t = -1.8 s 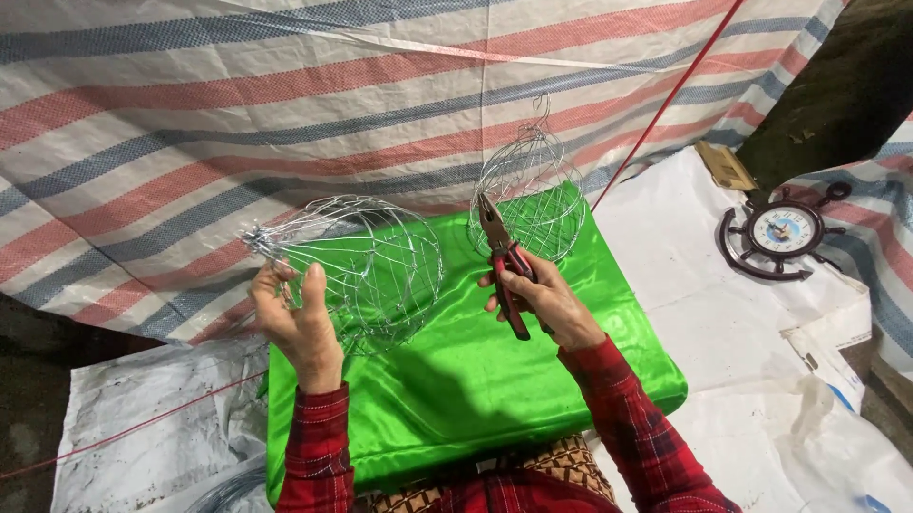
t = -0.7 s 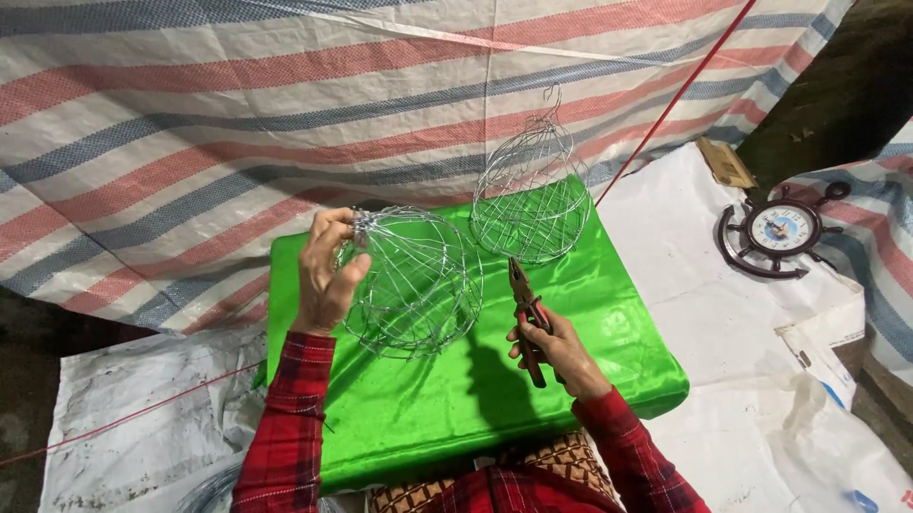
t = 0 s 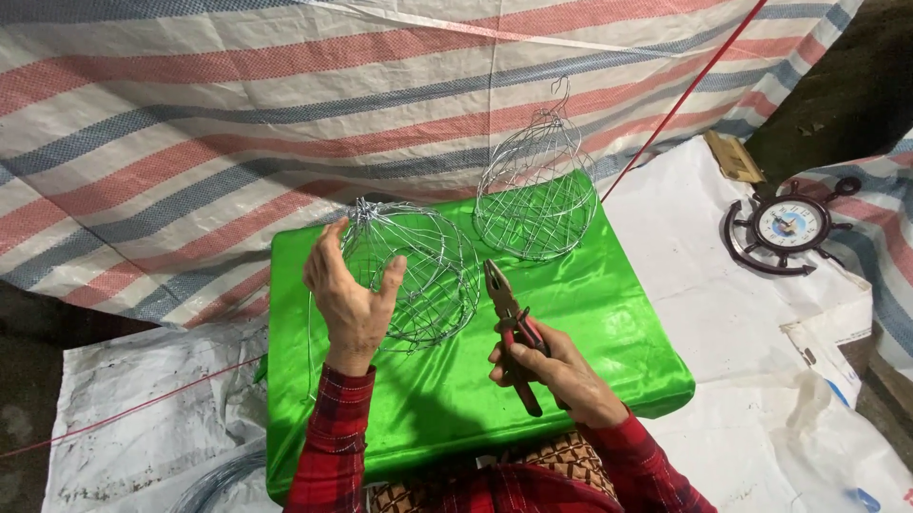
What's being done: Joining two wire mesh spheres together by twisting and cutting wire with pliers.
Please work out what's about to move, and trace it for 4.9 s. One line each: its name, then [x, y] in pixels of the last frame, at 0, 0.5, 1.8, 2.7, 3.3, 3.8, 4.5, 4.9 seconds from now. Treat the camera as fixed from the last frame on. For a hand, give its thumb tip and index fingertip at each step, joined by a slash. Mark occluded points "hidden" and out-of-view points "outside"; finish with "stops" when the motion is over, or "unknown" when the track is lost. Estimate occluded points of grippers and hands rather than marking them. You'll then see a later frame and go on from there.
red-handled pliers: [512, 329] [475, 377] [461, 374] [466, 390] [464, 386] [499, 342] [489, 332] [494, 330]
left hand: [402, 258]/[350, 221] [402, 258]/[361, 229] [393, 262]/[363, 230] [392, 262]/[359, 229] [392, 262]/[361, 229] [392, 263]/[361, 233] [426, 260]/[359, 230] [414, 261]/[360, 231]
right hand: [515, 348]/[497, 330] [479, 398]/[459, 386] [472, 393]/[449, 385] [475, 409]/[463, 405] [474, 407]/[461, 401] [499, 364]/[492, 358] [489, 354]/[481, 345] [496, 347]/[491, 344]

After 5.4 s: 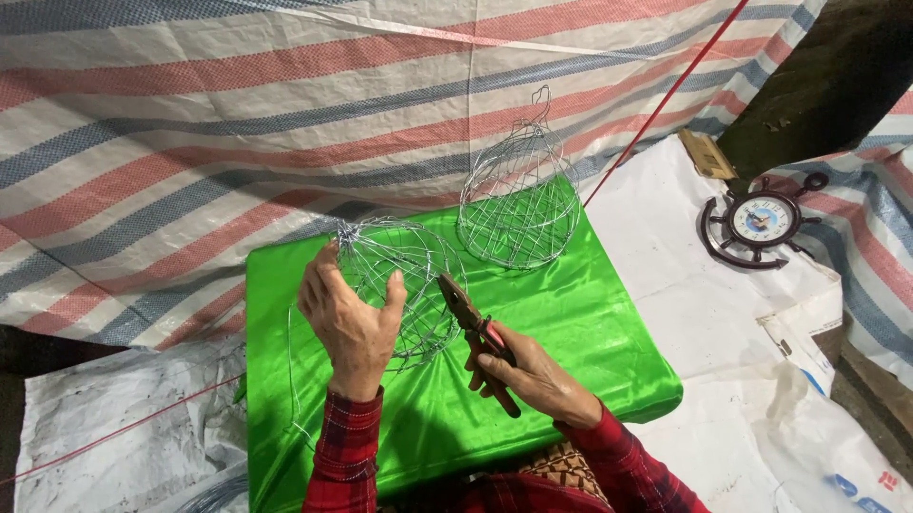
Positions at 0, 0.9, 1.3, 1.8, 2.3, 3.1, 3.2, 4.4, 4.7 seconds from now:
red-handled pliers: [478, 338] [489, 327] [487, 334] [493, 321] [492, 337] [493, 342] [490, 352] [478, 360] [483, 361]
right hand: [479, 356]/[469, 342] [492, 342]/[486, 341] [497, 344]/[473, 334] [509, 324]/[478, 316] [498, 351]/[477, 338] [494, 360]/[483, 359] [496, 374]/[489, 375] [484, 377]/[484, 377] [488, 380]/[483, 383]

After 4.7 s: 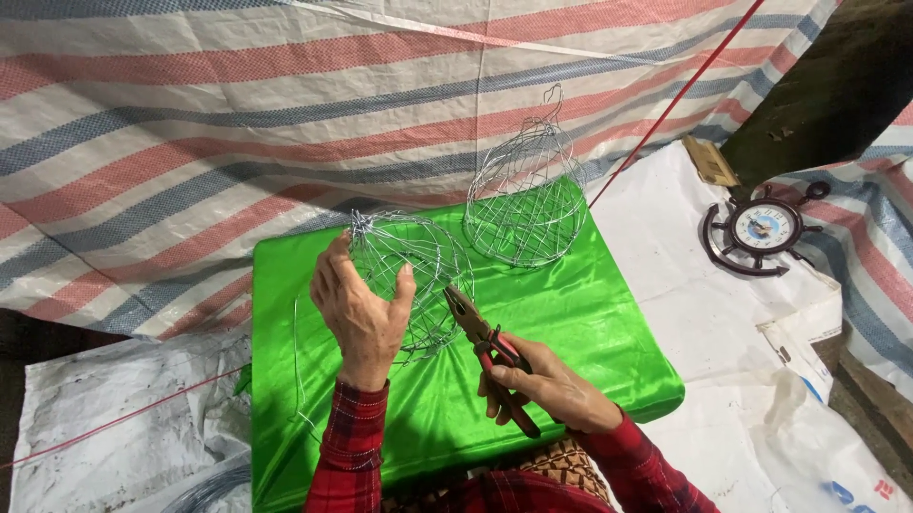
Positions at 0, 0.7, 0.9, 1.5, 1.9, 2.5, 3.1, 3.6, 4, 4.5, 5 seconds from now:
red-handled pliers: [489, 352] [497, 365] [490, 362] [473, 352] [483, 355] [492, 337] [482, 340] [479, 337] [487, 343] [499, 329] [486, 310]
left hand: [407, 263]/[351, 232] [428, 256]/[352, 232] [424, 259]/[351, 233] [419, 261]/[352, 237] [418, 265]/[354, 241] [440, 281]/[434, 252] [434, 285]/[430, 258] [426, 287]/[429, 269] [427, 286]/[430, 271] [424, 263]/[431, 246] [420, 258]/[423, 250]
right hand: [494, 371]/[489, 374] [496, 383]/[490, 382] [489, 384]/[482, 381] [473, 373]/[464, 367] [485, 377]/[476, 371] [495, 360]/[481, 347] [483, 362]/[473, 353] [480, 358]/[472, 351] [489, 365]/[483, 361] [500, 346]/[491, 341] [488, 322]/[472, 314]

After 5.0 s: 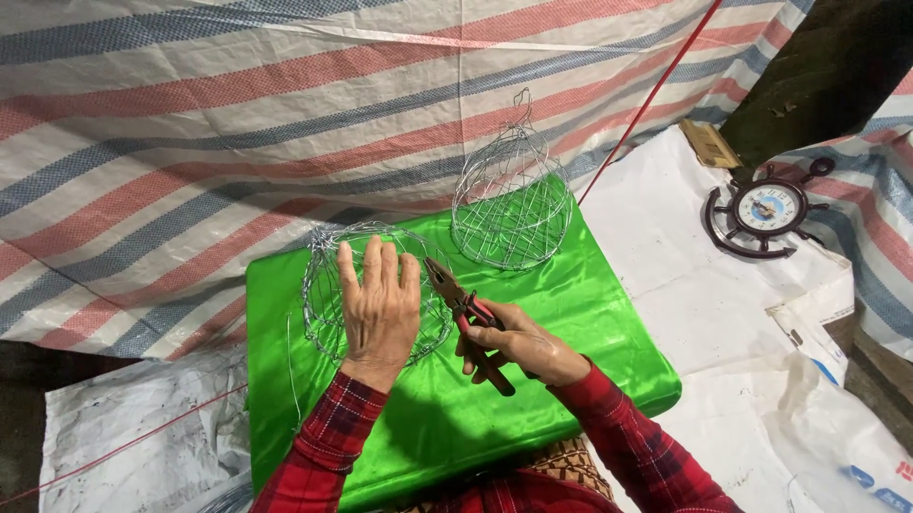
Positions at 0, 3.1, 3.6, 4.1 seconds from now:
red-handled pliers: [468, 318] [473, 357] [470, 358] [462, 352]
right hand: [469, 329]/[454, 322] [476, 375]/[468, 369] [472, 381]/[466, 377] [462, 370]/[455, 364]

